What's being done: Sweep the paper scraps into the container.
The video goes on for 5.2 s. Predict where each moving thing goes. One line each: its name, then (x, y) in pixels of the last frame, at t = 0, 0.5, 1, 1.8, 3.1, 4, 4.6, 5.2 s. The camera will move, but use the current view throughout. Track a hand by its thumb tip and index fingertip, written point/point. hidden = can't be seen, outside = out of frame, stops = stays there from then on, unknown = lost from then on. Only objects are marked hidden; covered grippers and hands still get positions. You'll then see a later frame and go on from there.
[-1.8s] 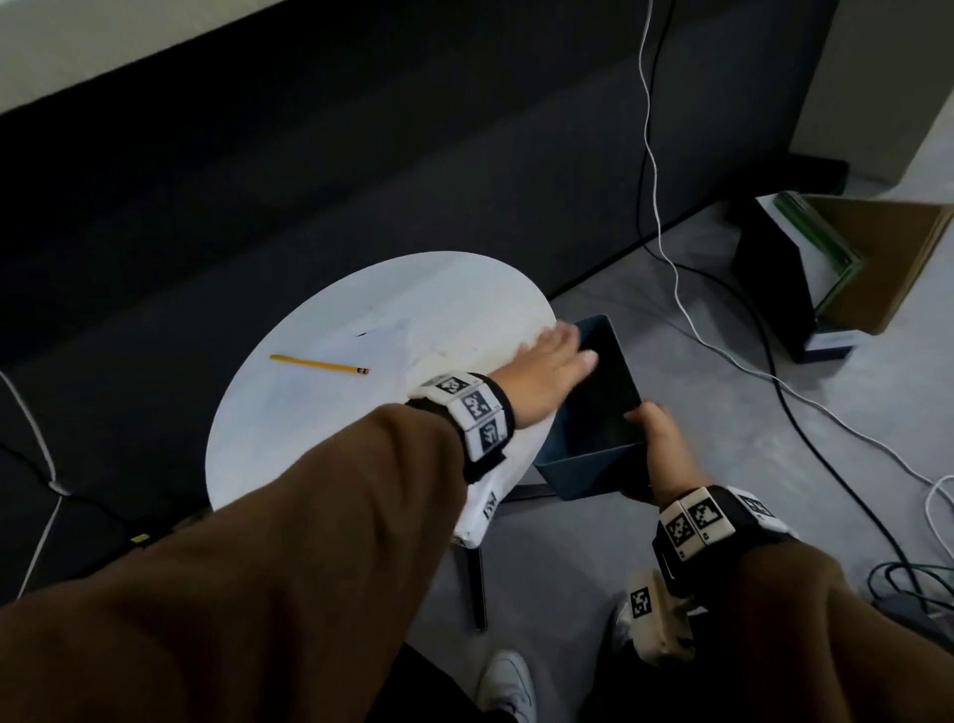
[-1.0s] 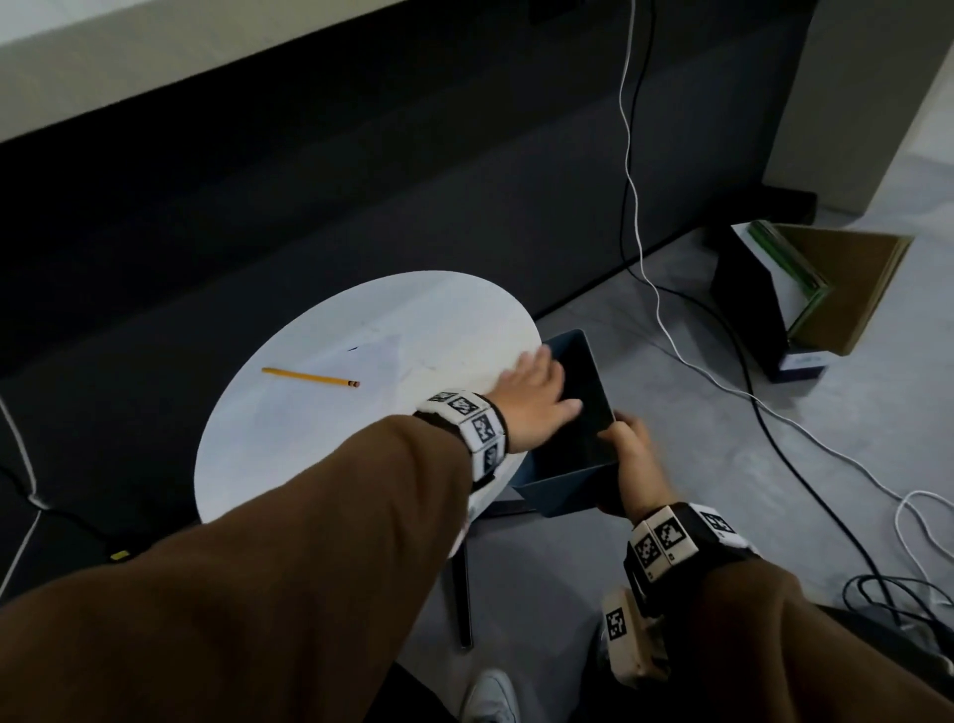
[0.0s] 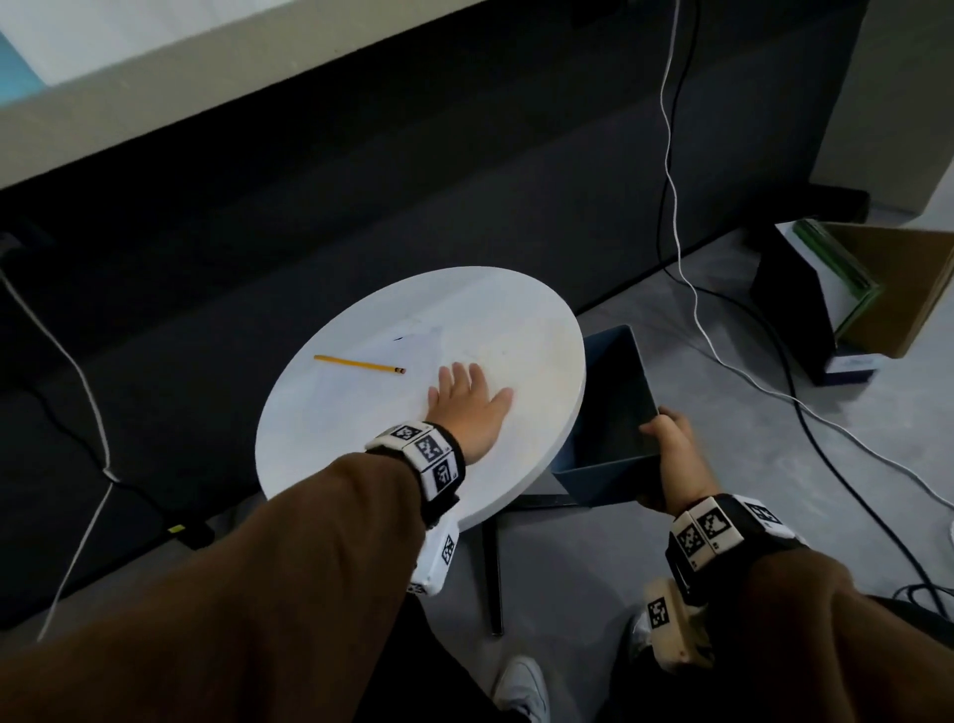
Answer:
blue rectangular plastic container: (608, 419) (604, 437) (606, 452) (602, 480) (587, 474) (599, 424) (605, 403) (612, 392)
left hand: (500, 391)/(471, 367) (547, 419)/(510, 388) (499, 403)/(475, 385) (582, 455)/(544, 407) (542, 422)/(522, 396) (555, 386)/(511, 359) (522, 353)/(480, 338) (524, 347)/(479, 329)
right hand: (642, 426)/(647, 409) (639, 446)/(643, 432) (644, 461)/(642, 451) (620, 478)/(619, 484) (607, 475)/(607, 482) (623, 430)/(642, 418) (629, 404)/(641, 393) (645, 393)/(654, 380)

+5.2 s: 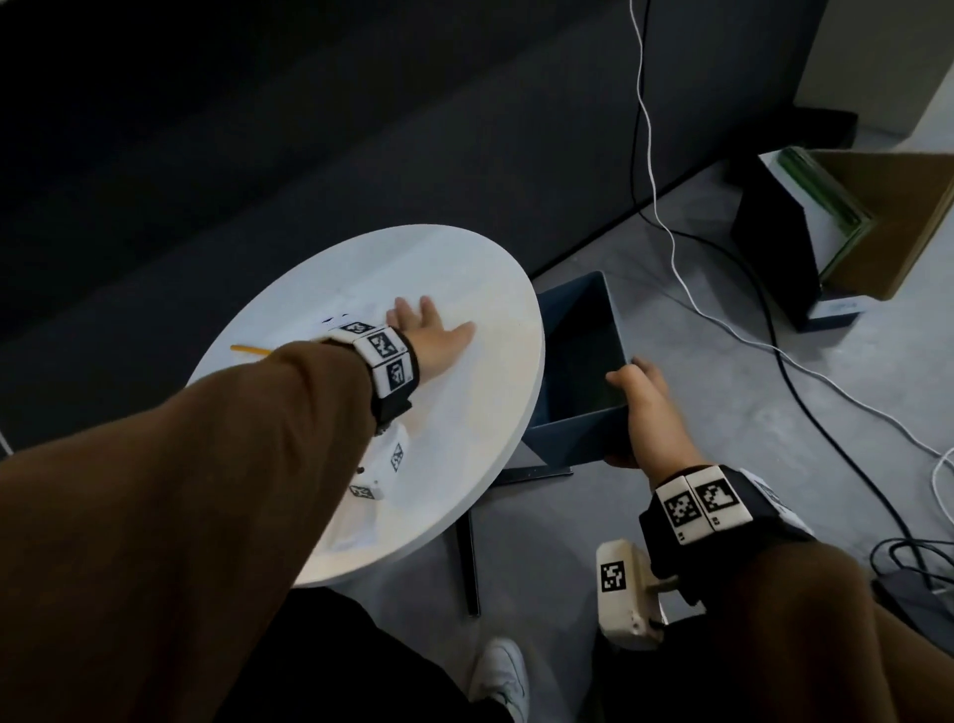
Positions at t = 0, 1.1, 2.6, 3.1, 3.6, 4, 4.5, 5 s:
blue rectangular plastic container: (575, 373) (576, 364) (577, 346) (579, 345) (583, 346) (577, 339) (577, 336) (585, 327)
left hand: (470, 325)/(419, 304) (476, 304)/(427, 289) (517, 324)/(482, 292) (522, 305)/(504, 283) (569, 328)/(537, 296) (517, 312)/(469, 289) (461, 304)/(403, 292) (568, 286)/(541, 270)
right hand: (613, 373)/(624, 355) (612, 366)/(621, 352) (606, 354)/(609, 332) (611, 351)/(615, 332) (617, 349)/(620, 331) (611, 346)/(617, 325) (613, 347)/(616, 318) (621, 338)/(626, 312)

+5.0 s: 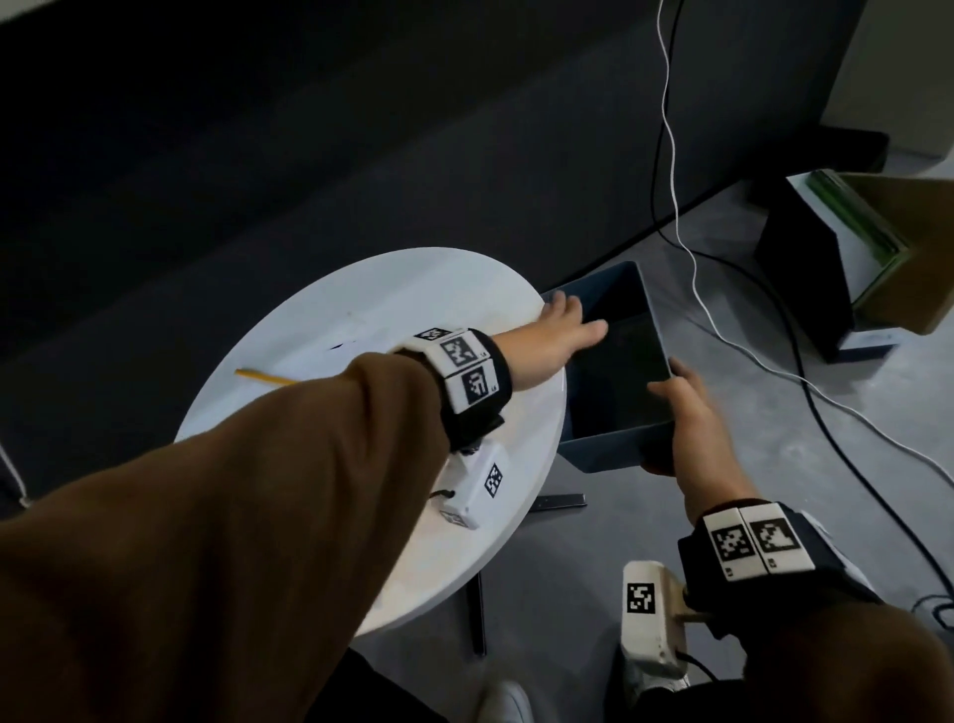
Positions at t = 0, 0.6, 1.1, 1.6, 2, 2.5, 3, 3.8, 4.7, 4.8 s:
blue rectangular plastic container: (611, 368) (614, 366) (611, 356) (612, 356) (613, 355) (617, 350) (616, 352) (618, 408) (609, 428) (606, 423)
left hand: (594, 326)/(563, 304) (535, 337)/(474, 318) (527, 327)/(479, 303) (466, 316)/(407, 311) (506, 276)/(455, 265) (578, 299)/(548, 279) (564, 375)/(529, 332) (595, 415)/(554, 363) (477, 373)/(419, 348) (564, 402)/(531, 351)
right hand: (651, 386)/(655, 352) (657, 380)/(663, 349) (657, 373)/(663, 341) (659, 370)/(669, 341) (666, 375)/(669, 340) (662, 368)/(668, 333) (660, 363)/(671, 333) (657, 422)/(667, 382) (652, 446)/(666, 406) (651, 439)/(665, 400)

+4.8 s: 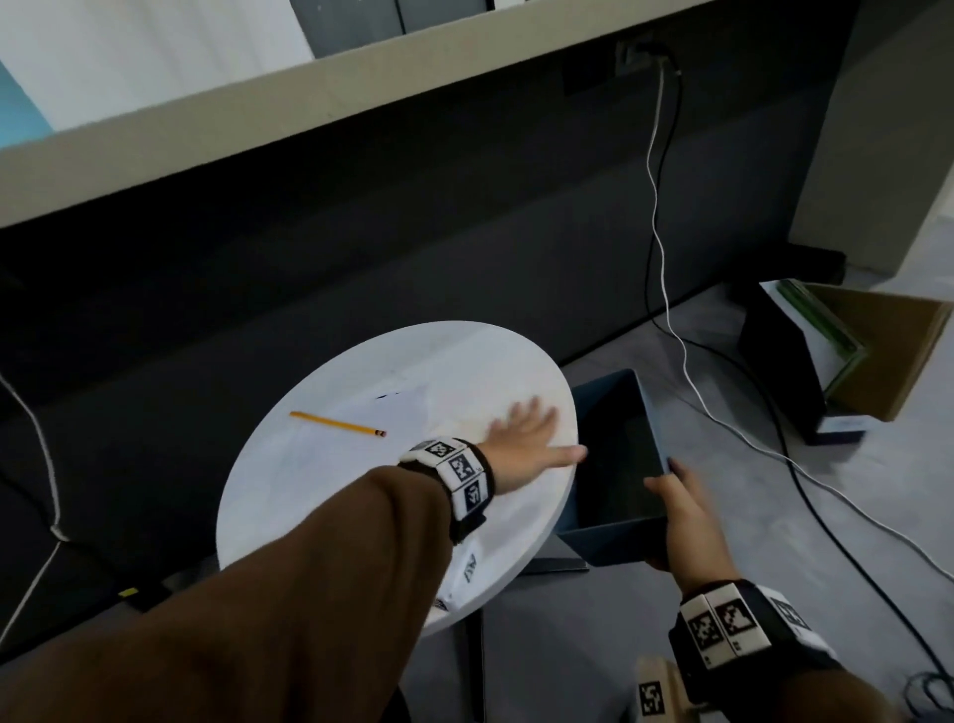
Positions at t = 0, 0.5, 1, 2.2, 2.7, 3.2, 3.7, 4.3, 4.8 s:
blue rectangular plastic container: (611, 468) (612, 469) (610, 479) (613, 505) (620, 523) (647, 495) (546, 378) (384, 373) (364, 351)
left hand: (579, 446)/(550, 407) (634, 452)/(610, 428) (612, 490)/(601, 454) (606, 590)/(579, 510) (612, 575)/(592, 501) (573, 490)/(578, 462) (430, 372)/(417, 333) (299, 360)/(311, 365) (290, 381)/(305, 374)
right hand: (648, 479)/(659, 453) (647, 468)/(656, 442) (641, 488)/(652, 460) (637, 520)/(647, 494) (648, 538)/(655, 513) (688, 525)/(723, 484) (626, 405)/(609, 367) (435, 342)/(437, 355) (394, 347)/(426, 308)

